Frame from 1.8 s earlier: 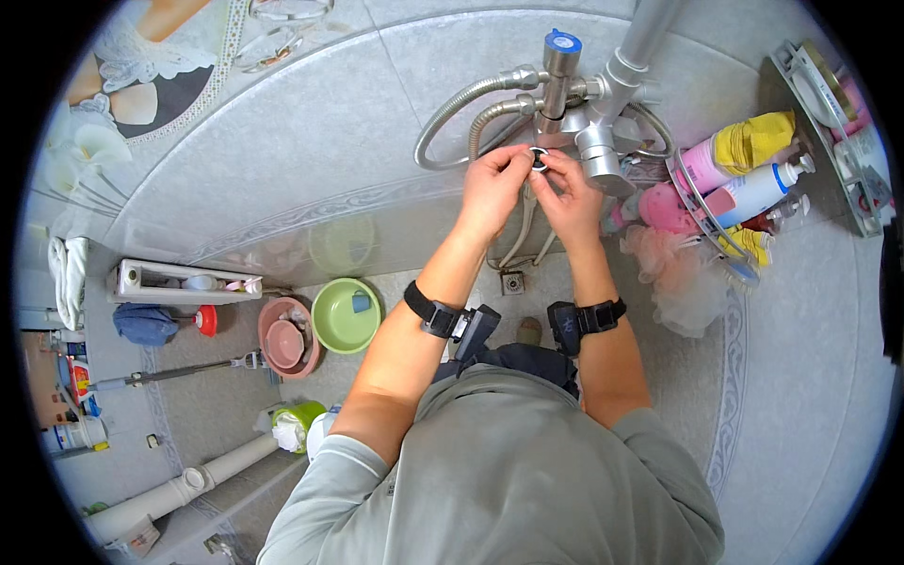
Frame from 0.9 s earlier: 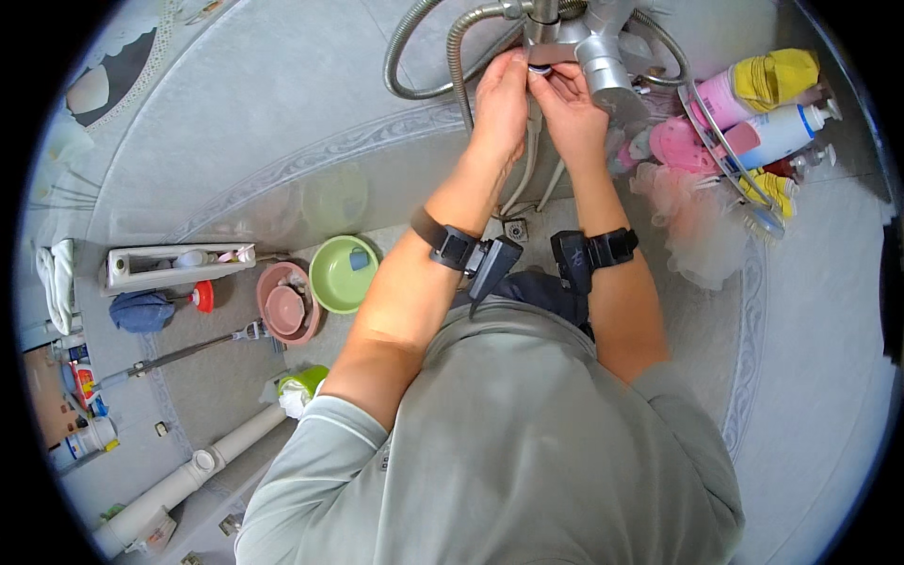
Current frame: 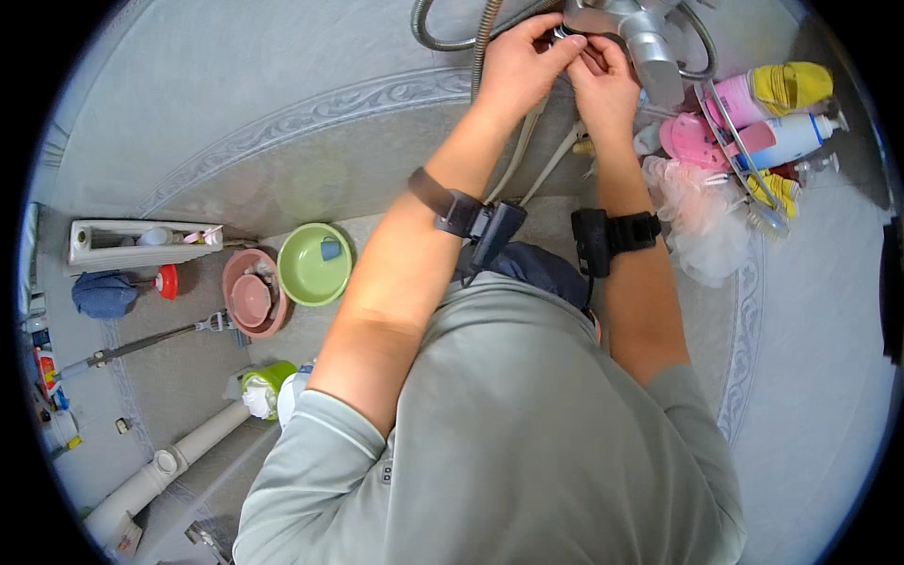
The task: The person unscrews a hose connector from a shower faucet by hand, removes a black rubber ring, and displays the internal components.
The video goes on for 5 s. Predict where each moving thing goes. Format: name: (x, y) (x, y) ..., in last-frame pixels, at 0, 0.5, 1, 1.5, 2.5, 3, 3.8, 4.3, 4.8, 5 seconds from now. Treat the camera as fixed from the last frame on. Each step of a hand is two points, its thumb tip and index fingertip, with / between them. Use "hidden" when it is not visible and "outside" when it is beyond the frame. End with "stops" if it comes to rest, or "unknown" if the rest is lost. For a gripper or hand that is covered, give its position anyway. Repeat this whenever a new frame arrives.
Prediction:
hose with chrome connector nut: (562, 35) (569, 38) (570, 39) (565, 76) (561, 81) stops
black rubber ring: hidden hidden hidden (575, 70) (562, 77) (551, 74) (550, 61) (553, 69) stops
left hand: (582, 46)/(560, 22) (594, 43)/(573, 25) (593, 45)/(570, 23) (573, 83)/(563, 60) (564, 94)/(553, 68) (557, 89)/(546, 66) (550, 74)/(546, 56) (553, 88)/(546, 60) (558, 87)/(550, 59) (560, 87)/(551, 61)
right hand: (567, 49)/(581, 37) (579, 49)/(593, 37) (578, 50)/(594, 39) (562, 91)/(581, 67) (550, 99)/(575, 75) (545, 96)/(569, 68) (548, 91)/(570, 64) (543, 94)/(566, 68) (546, 98)/(571, 70) (545, 95)/(574, 70)

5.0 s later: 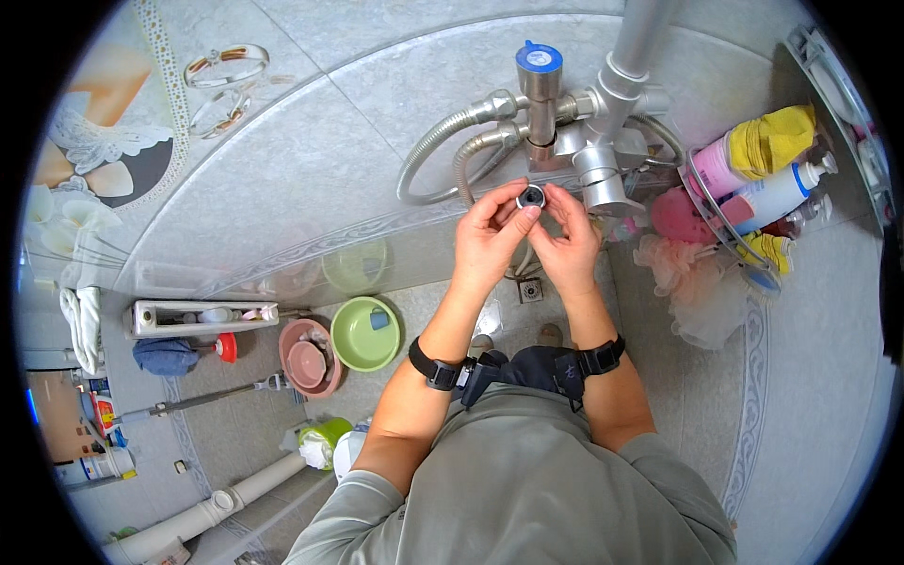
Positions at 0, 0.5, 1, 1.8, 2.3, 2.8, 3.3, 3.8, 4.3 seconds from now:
black rubber ring: (531, 196) (492, 202) (483, 221) (486, 210) (486, 223) (491, 217) (490, 211) hidden hidden
left hand: (534, 212)/(525, 185) (491, 209)/(485, 192) (472, 210)/(480, 209) (481, 214)/(482, 194) (476, 209)/(482, 207) (484, 212)/(489, 198) (481, 210)/(486, 196) (496, 211)/(499, 209) (524, 224)/(511, 193)
right hand: (526, 215)/(549, 185) (520, 219)/(539, 192) stops

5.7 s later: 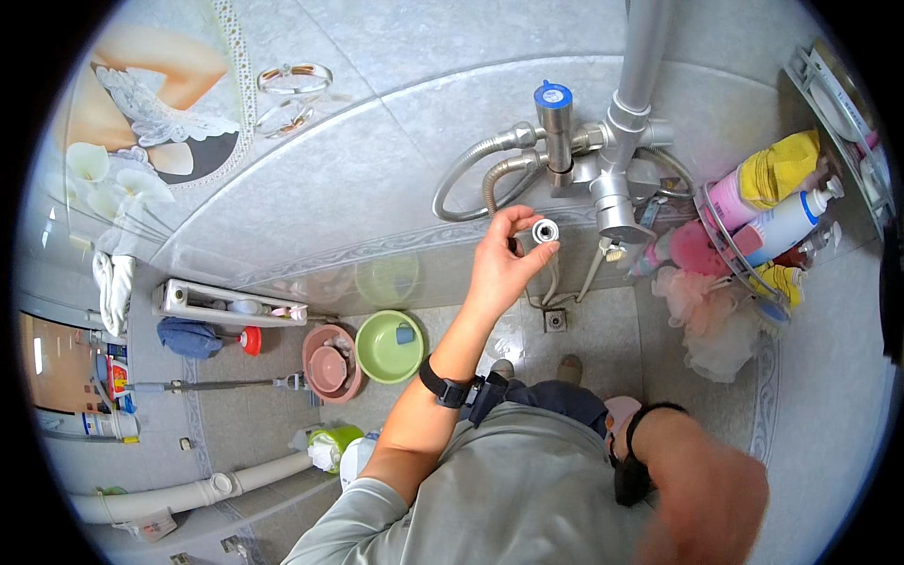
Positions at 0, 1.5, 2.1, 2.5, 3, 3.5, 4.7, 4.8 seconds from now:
hose with chrome connector nut: (545, 232) (570, 225) (572, 227) (573, 226) (572, 226) (572, 225) (511, 231) (508, 230)
left hand: (550, 248)/(526, 214) (510, 241)/(522, 224) (496, 238)/(516, 226) (511, 248)/(523, 226) (519, 245)/(529, 235) (511, 246)/(525, 236) (509, 240)/(504, 224) (504, 239)/(501, 222)
right hand: (709, 536)/(693, 542) (558, 241)/(564, 214) (558, 242)/(565, 214) (559, 242)/(567, 212) (560, 242)/(566, 212) (559, 241)/(566, 211) (512, 242)/(516, 215) (510, 241)/(515, 214)

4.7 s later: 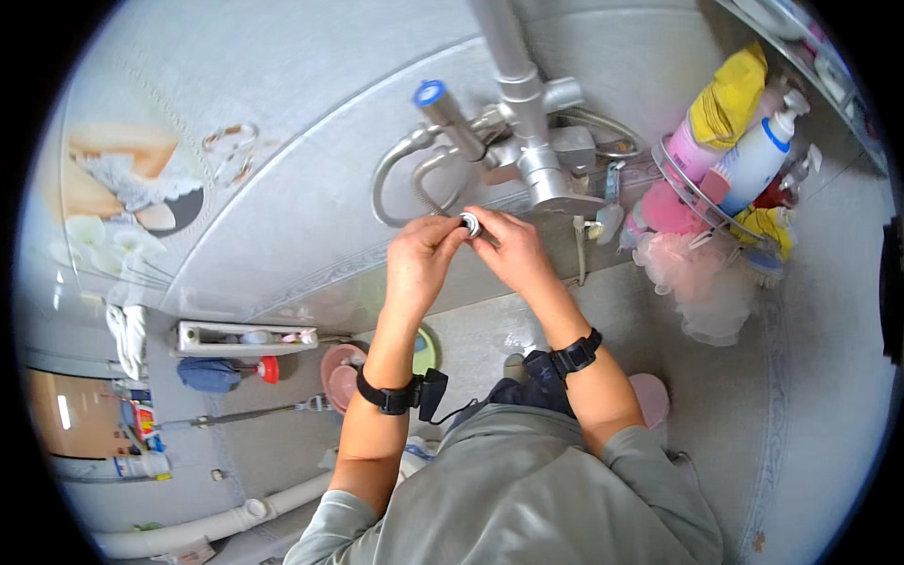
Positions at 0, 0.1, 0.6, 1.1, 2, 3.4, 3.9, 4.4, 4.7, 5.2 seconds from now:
hose with chrome connector nut: (469, 225) (465, 224) (458, 235) (458, 243) (486, 217) (515, 185) (512, 210) (506, 228) stops
black rubber ring: hidden hidden hidden hidden hidden (376, 399) (401, 368) (468, 275) (483, 241) (488, 237)
left hand: (466, 235)/(460, 220) (461, 234)/(456, 218) (455, 241)/(454, 228) (448, 232)/(443, 240) (432, 255)/(451, 277) (370, 403)/(369, 394) (393, 369)/(396, 359) (458, 280)/(461, 266) (468, 249)/(470, 239) (472, 244)/(472, 237)
right hand: (474, 236)/(472, 208) (471, 235)/(469, 208) (468, 248)/(461, 218) (469, 251)/(464, 223) (491, 229)/(492, 200) (505, 206)/(509, 175) (502, 229)/(506, 195) (496, 244)/(500, 210) stops

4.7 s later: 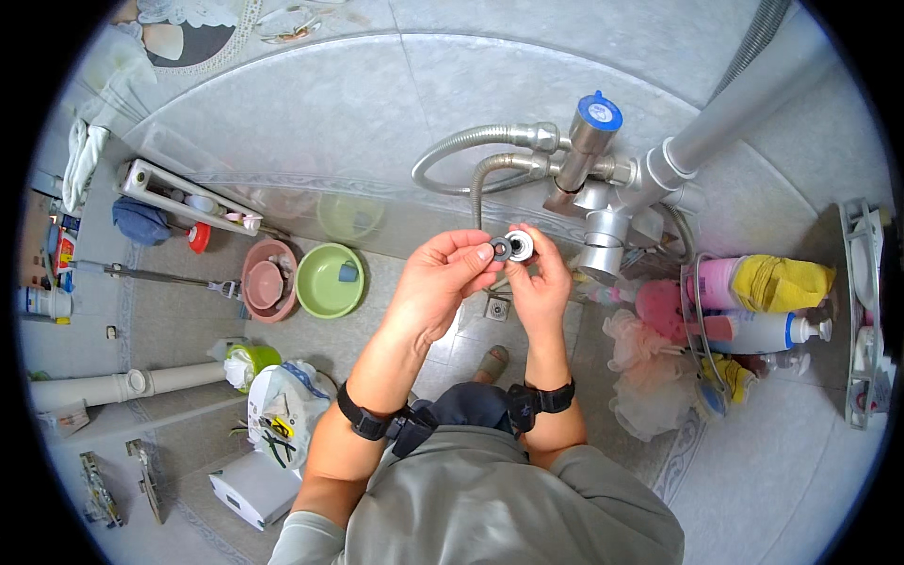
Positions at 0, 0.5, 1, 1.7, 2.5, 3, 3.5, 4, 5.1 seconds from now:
hose with chrome connector nut: (518, 246) (523, 245) (520, 244) (518, 243) (523, 237) (577, 204) (574, 198) hidden (574, 195)
black rubber ring: (500, 249) (506, 246) (501, 246) (461, 251) (437, 255) (359, 281) (278, 364) hidden hidden
translucent white washer: hidden hidden hidden hidden hidden hidden (291, 418) (291, 418) (244, 407)
left hand: (482, 248)/(487, 237) (488, 245)/(489, 235) (484, 245)/(488, 235) (451, 249)/(460, 241) (425, 252)/(436, 245) (352, 272)/(360, 267) (271, 361)/(274, 357) (313, 423)/(314, 422) (234, 414)/(243, 404)
right hand: (502, 254)/(523, 224) (505, 252)/(526, 223) (504, 252)/(524, 223) (500, 253)/(523, 223) (507, 247)/(525, 219) (568, 210)/(577, 200) (527, 217)/(554, 214) (298, 385)/(302, 386) (245, 407)/(247, 405)

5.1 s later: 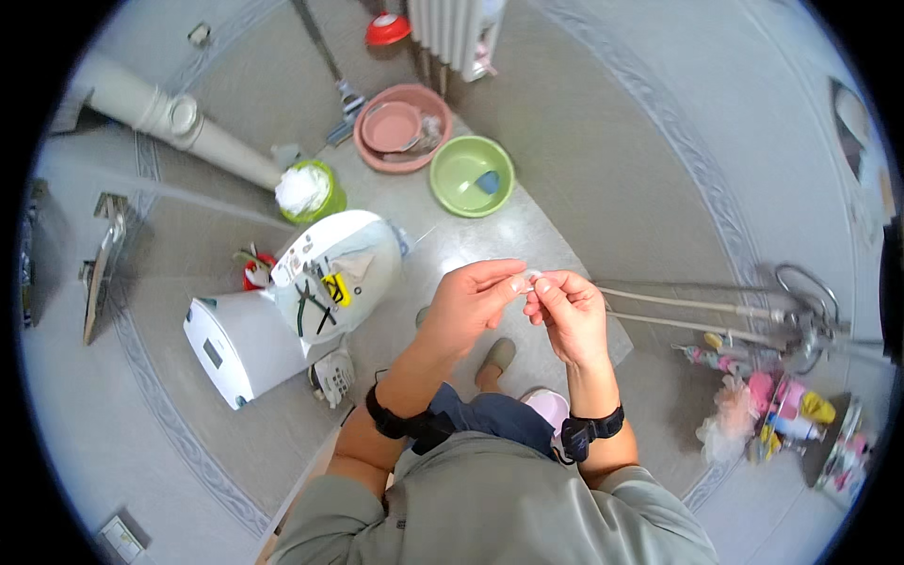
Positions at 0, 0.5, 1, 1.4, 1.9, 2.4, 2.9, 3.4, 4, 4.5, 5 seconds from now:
hose with chrome connector nut: (774, 315) (774, 315) (774, 315) (774, 315) (766, 308) (765, 313) (766, 314) (767, 316) (771, 317) (771, 316) (773, 296)
translucent white washer: (531, 278) (692, 358) (716, 359) (725, 338) (765, 322) (765, 311) (769, 314) (766, 314) (762, 312) (763, 312) (759, 284)
left hand: (519, 280)/(523, 271) (692, 357)/(690, 361) (716, 353)/(711, 359) (728, 333)/(723, 337) (766, 334)/(768, 317) (767, 324)/(774, 309) (770, 323)/(776, 310) (774, 315)/(771, 309) (768, 324)/(772, 311) (765, 320)/(769, 308) (765, 294)/(768, 282)
right hand: (543, 282)/(534, 278) (704, 363)/(692, 363) (722, 366)/(711, 364) (723, 357)/(719, 345) (761, 308)/(766, 308) (753, 314)/(769, 305) (755, 315)/(770, 305) (756, 314)/(771, 307) (757, 315)/(771, 307) (769, 324)/(770, 305) (772, 303)/(773, 287)

